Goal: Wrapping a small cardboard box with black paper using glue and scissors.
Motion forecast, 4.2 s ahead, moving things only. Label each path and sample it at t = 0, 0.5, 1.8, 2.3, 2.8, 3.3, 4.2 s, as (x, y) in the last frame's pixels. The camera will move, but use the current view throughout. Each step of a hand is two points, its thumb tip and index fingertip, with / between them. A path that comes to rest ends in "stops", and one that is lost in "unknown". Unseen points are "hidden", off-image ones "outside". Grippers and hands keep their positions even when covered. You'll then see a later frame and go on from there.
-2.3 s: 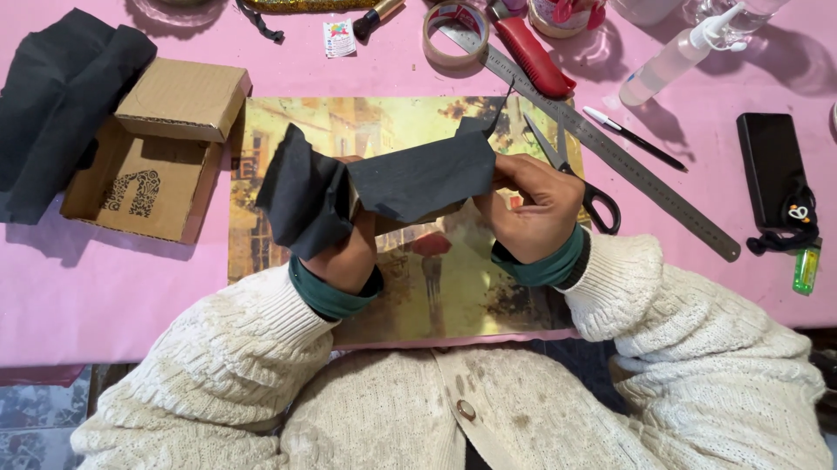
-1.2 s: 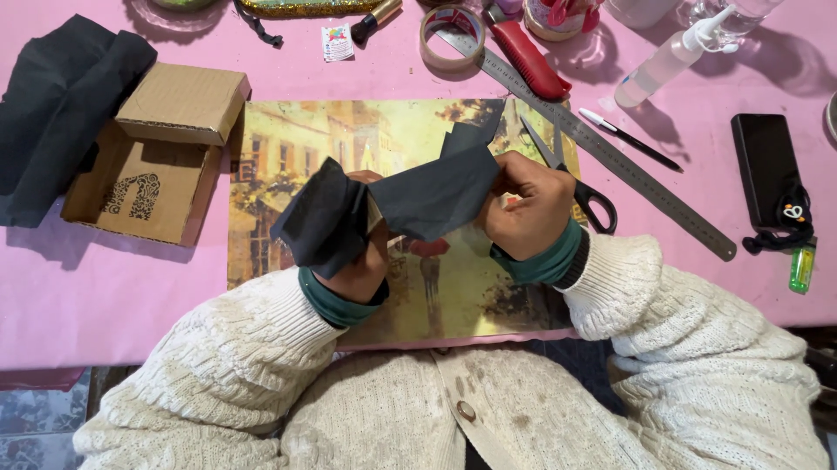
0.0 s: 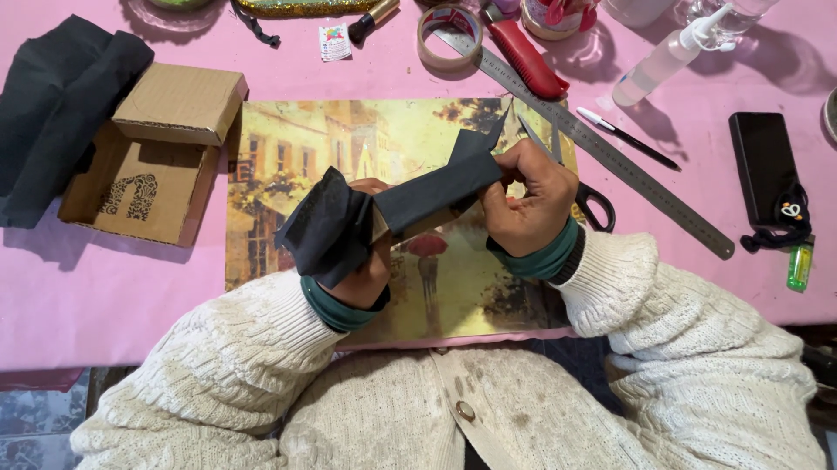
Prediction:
small cardboard box partly covered in black paper: (434, 202) (437, 206) (425, 197) (422, 194) (416, 193) (430, 200) (419, 197)
left hand: (384, 229)/(384, 193) (392, 231)/(390, 195) (387, 215)/(378, 188) (385, 215)/(376, 190) (382, 212)/(371, 186) (375, 236)/(378, 187) (374, 198)/(360, 178)
right hand: (483, 154)/(485, 176) (492, 158)/(493, 181) (468, 165)/(482, 205) (457, 173)/(479, 214) (448, 185)/(475, 219) (467, 169)/(487, 215) (485, 204)/(506, 184)

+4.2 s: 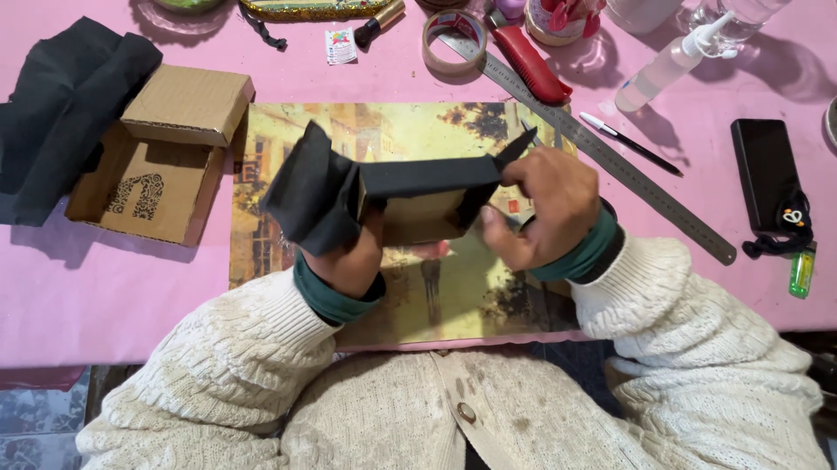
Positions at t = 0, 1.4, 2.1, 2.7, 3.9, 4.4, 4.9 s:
small cardboard box partly covered in black paper: (421, 200) (420, 229) (428, 239) (432, 247) (426, 233) stops
left hand: (376, 200)/(363, 180) (411, 212)/(373, 185) (418, 217)/(407, 195) (419, 227)/(413, 209) (414, 203)/(397, 181) (413, 206)/(400, 186) (411, 203)/(394, 179)
right hand: (487, 206)/(508, 187) (454, 199)/(450, 183) (444, 205)/(442, 190) (436, 205)/(439, 187) (448, 193)/(451, 186) (441, 200)/(443, 184) (440, 199)/(445, 187)

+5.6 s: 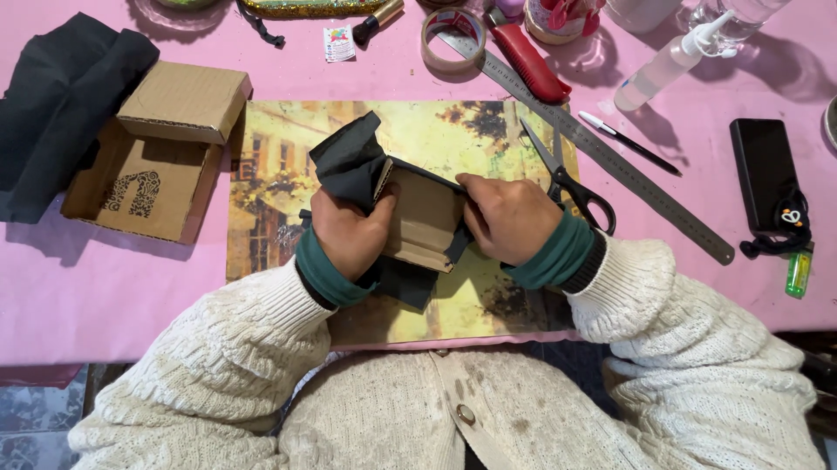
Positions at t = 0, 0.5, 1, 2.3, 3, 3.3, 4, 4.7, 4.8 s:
small cardboard box partly covered in black paper: (421, 215) (424, 217) (419, 215) (410, 157) (415, 163) (418, 166) (422, 176) (423, 190) (425, 195)
left hand: (400, 186)/(379, 163) (401, 189)/(386, 166) (395, 201)/(385, 167) (384, 139)/(343, 112) (395, 145)/(355, 116) (403, 150)/(367, 117) (409, 157)/(376, 129) (409, 167)/(385, 134) (414, 166)/(389, 136)
right hand: (468, 197)/(460, 174) (475, 204)/(466, 180) (467, 195)/(469, 193) (461, 124)/(461, 113) (463, 128)/(467, 123) (466, 147)/(459, 124) (455, 144)/(444, 128) (435, 150)/(430, 128) (434, 151)/(426, 134)

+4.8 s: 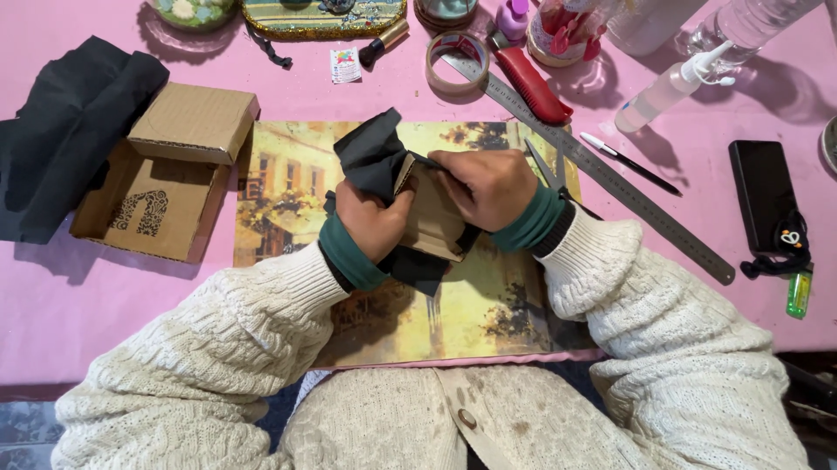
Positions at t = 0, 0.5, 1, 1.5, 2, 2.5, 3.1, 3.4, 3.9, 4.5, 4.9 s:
small cardboard box partly covered in black paper: (429, 209) (430, 216) (430, 218) (428, 209) (417, 190) (421, 195) (417, 183) (408, 164) (400, 154) (386, 142) (390, 148)
left hand: (419, 182)/(395, 154) (417, 185)/(401, 162) (419, 192)/(406, 164) (417, 183)/(389, 157) (393, 172)/(363, 142) (400, 179)/(373, 147) (383, 160)/(379, 146) (366, 143)/(361, 118) (365, 140)/(356, 110) (358, 134)/(362, 122) (356, 134)/(361, 125)
right hand: (438, 168)/(430, 152) (429, 173)/(427, 157) (432, 170)/(421, 151) (434, 169)/(424, 143) (466, 170)/(461, 168) (466, 192)/(457, 158) (511, 116)/(498, 67) (529, 141)/(474, 109) (581, 123)/(593, 115) (488, 247)/(486, 188) (483, 232)/(479, 174)

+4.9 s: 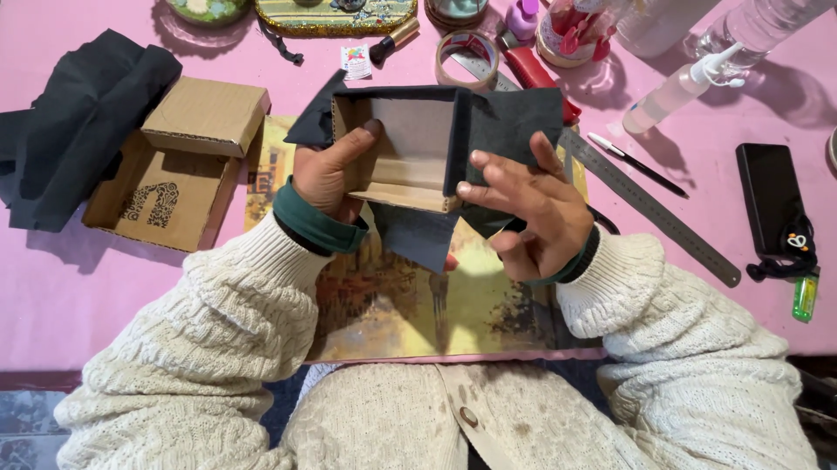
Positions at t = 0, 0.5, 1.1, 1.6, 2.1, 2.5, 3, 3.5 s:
small cardboard box partly covered in black paper: (399, 149) (418, 162) (427, 171) (425, 167) (422, 166) (402, 153) (404, 146) (442, 132)
left hand: (365, 135)/(370, 125) (382, 163)/(355, 135) (396, 174)/(369, 145) (392, 170)/(366, 143) (388, 170)/(362, 144) (360, 147)/(358, 116) (362, 140)/(349, 111) (395, 145)/(376, 131)
right hand: (492, 236)/(489, 178) (472, 156)/(474, 158) (463, 180)/(483, 196) (454, 185)/(474, 205) (464, 196)/(483, 209) (583, 84)/(580, 34) (489, 183)/(487, 96) (515, 144)/(519, 104)

